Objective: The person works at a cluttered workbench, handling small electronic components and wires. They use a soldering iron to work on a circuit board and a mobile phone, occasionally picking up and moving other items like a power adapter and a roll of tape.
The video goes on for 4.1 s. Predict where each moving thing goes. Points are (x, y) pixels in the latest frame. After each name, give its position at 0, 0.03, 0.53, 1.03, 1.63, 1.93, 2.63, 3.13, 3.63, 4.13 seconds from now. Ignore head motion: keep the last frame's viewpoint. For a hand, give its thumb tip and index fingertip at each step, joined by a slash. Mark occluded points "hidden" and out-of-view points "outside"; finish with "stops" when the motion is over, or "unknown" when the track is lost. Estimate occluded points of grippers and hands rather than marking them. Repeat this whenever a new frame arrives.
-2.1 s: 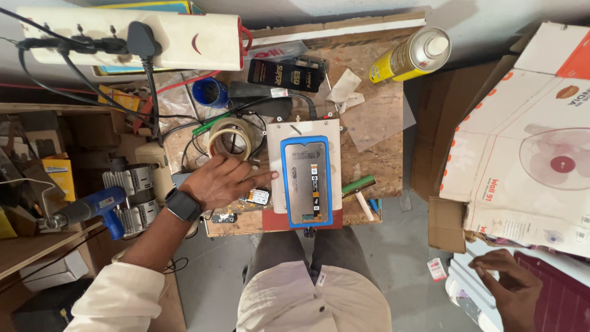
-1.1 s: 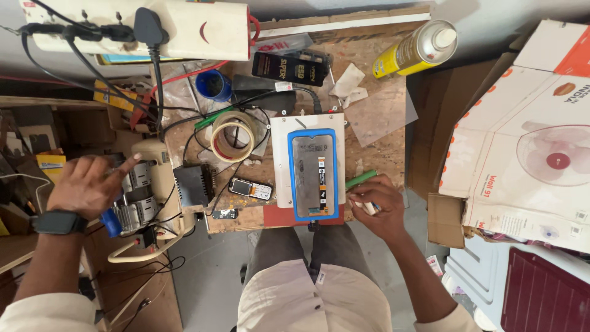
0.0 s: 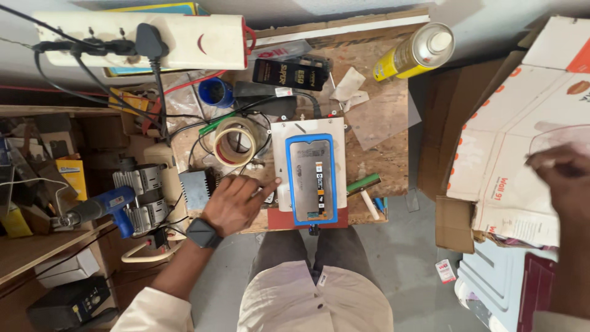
small white wire handle: (544, 162) (545, 156) (554, 144) (444, 148) (416, 117) (482, 141) hidden hidden (251, 239) (422, 183)
thin cutting wire: hidden hidden hidden hidden hidden (242, 240) (216, 253) (212, 251) (181, 261) hidden
left hand: (258, 199)/(278, 178) (260, 199)/(280, 178) (257, 202)/(275, 178) (207, 247)/(212, 226) (192, 273)/(192, 249) (195, 265)/(193, 256) (177, 272)/(179, 273) (170, 270)/(172, 272) (130, 279)/(132, 279) (223, 288)/(222, 286)
right hand: (535, 169)/(536, 170) (541, 159)/(542, 159) (545, 145)/(545, 146) (431, 153)/(432, 147) (394, 153)/(393, 146) (476, 145)/(471, 136) (289, 196)/(281, 187) (286, 198)/(283, 196) (257, 235)/(250, 234) (415, 191)/(414, 182)

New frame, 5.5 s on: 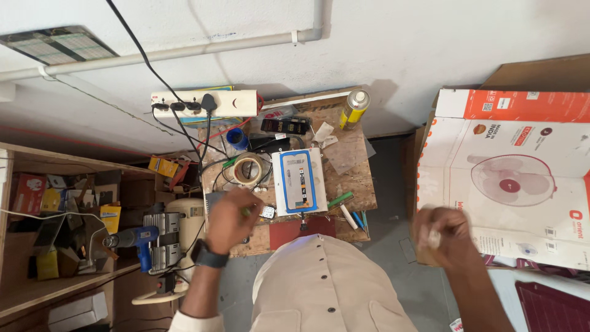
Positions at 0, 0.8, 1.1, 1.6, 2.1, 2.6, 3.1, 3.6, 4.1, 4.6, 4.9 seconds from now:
small white wire handle: (433, 239) (428, 180) (352, 273) (380, 192) (445, 196) (372, 292) (342, 265) (352, 180) (395, 279) (388, 217) (377, 212)
small green wire spool: (245, 212) (291, 243) (245, 213) (322, 281) (308, 251) (269, 201) (300, 236) (319, 267) (276, 209) (272, 167) (270, 147)
left hand: (261, 209)/(262, 205) (308, 253)/(308, 250) (274, 205)/(273, 208) (340, 287)/(343, 285) (326, 255)/(326, 252) (289, 192)/(288, 196) (314, 232)/(313, 231) (336, 269)/(332, 268) (293, 217)/(292, 212) (281, 174)/(278, 169) (267, 157)/(274, 148)
right hand: (432, 232)/(434, 231) (425, 186)/(426, 179) (362, 265)/(359, 267) (387, 197)/(386, 195) (450, 204)/(479, 178) (380, 286)/(378, 273) (330, 274)/(329, 256) (361, 181)/(360, 167) (393, 283)/(382, 273) (384, 214)/(383, 214) (376, 211)/(371, 200)

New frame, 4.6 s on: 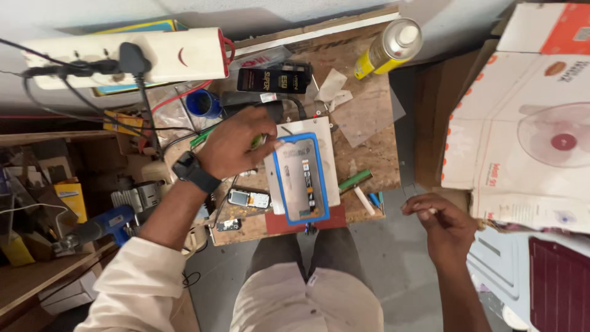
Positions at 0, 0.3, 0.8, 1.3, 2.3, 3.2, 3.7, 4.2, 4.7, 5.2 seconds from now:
small white wire handle: (425, 214) (407, 201) (389, 201) (378, 201) (384, 204) (365, 162) (393, 130) (426, 132) (355, 146) (482, 195)
small green wire spool: (258, 141) (254, 106) (250, 102) (231, 102) hidden hidden hidden (245, 245) hidden hidden
left hand: (272, 150)/(268, 143) (251, 120)/(261, 107) (267, 104)/(263, 100) (245, 104)/(241, 104) (221, 125)/(238, 114) (198, 181)/(213, 165) (237, 225)/(247, 199) (264, 239)/(260, 208) (237, 278)/(235, 248) (267, 194)/(276, 169)
right hand: (419, 209)/(418, 208) (406, 197)/(400, 184) (391, 200)/(382, 186) (383, 201)/(369, 188) (381, 207)/(372, 200) (362, 165)/(361, 157) (389, 136)/(385, 129) (412, 135)/(411, 135) (353, 147)/(349, 144) (473, 191)/(472, 191)

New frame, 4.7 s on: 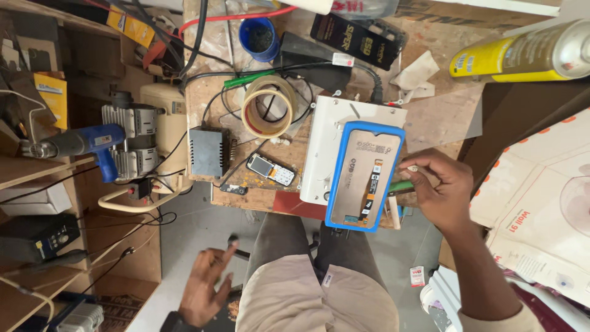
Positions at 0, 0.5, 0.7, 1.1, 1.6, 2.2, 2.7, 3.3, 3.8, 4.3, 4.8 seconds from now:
small white wire handle: (412, 170) (521, 252) (517, 254) (408, 198) (414, 261) (479, 298) (422, 220) (489, 158) (580, 145) (441, 175) (496, 171)
thin cutting wire: (309, 208) hidden hidden hidden hidden hidden hidden hidden hidden (319, 204) (322, 201)
left hand: (229, 278)/(233, 244) (293, 201)/(314, 176) (276, 189)/(302, 168) (164, 193)/(174, 178) (202, 183)/(223, 164) (281, 168)/(320, 162) (173, 185)/(191, 166) (216, 220)/(230, 203) (296, 229)/(318, 192) (232, 294)/(239, 263) (251, 258)/(257, 232)
right hand: (408, 170)/(406, 165) (512, 245)/(511, 245) (506, 250)/(505, 249) (400, 196)/(403, 191) (402, 257)/(410, 257) (469, 298)/(474, 292) (414, 220)/(417, 215) (486, 159)/(487, 155) (574, 148)/(565, 154) (435, 182)/(432, 172) (487, 177)/(491, 175)

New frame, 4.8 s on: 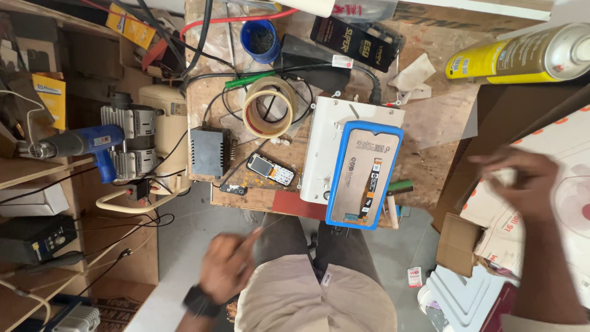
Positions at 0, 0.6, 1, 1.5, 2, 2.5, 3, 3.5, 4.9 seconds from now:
small white wire handle: (493, 171) (486, 169) (482, 168) (419, 185) (533, 246) (478, 229) (406, 209) (462, 320) (396, 237)
thin cutting wire: (323, 198) (318, 205) (315, 209) hidden hidden hidden hidden hidden hidden
left hand: (251, 254)/(258, 228) (311, 232)/(325, 194) (255, 286)/(260, 256) (185, 253)/(179, 235) (252, 192)/(270, 179) (176, 169)/(213, 158) (121, 153)/(141, 134) (263, 158)/(299, 157) (138, 138)/(163, 122)
right hand: (485, 176)/(489, 175) (562, 174)/(562, 175) (476, 172)/(475, 165) (411, 183)/(415, 178) (519, 240)/(523, 243) (467, 229)/(472, 226) (395, 205)/(406, 205) (448, 315)/(457, 314) (385, 232)/(396, 234)

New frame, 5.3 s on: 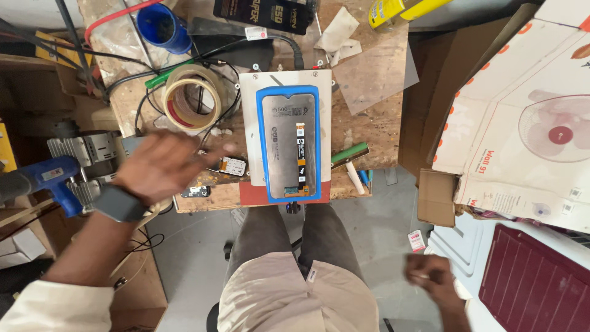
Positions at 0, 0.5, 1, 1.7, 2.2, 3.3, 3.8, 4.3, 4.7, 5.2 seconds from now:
small white wire handle: (419, 276) (478, 266) (468, 208) (400, 135) hidden (382, 142) (415, 126) (446, 112) (374, 156) (438, 172)
thin cutting wire: hidden hidden hidden hidden hidden (263, 197) (272, 198) (280, 199) (269, 204) hidden
left hand: (192, 155)/(225, 144) (233, 161)/(270, 150) (156, 183)/(185, 169) (117, 245)/(125, 222) (247, 213)/(253, 180) (167, 285)/(161, 262) (255, 222)/(259, 187) (230, 280)/(230, 253) (174, 279)/(174, 260) (113, 189)/(139, 169)
right hand: (413, 279)/(419, 276) (471, 265)/(471, 265) (456, 207)/(461, 209) (394, 134)/(396, 129) (480, 103)/(481, 100) (379, 144)/(375, 136) (473, 110)/(472, 105) (441, 117)/(441, 112) (371, 161)/(367, 152) (430, 164)/(433, 164)

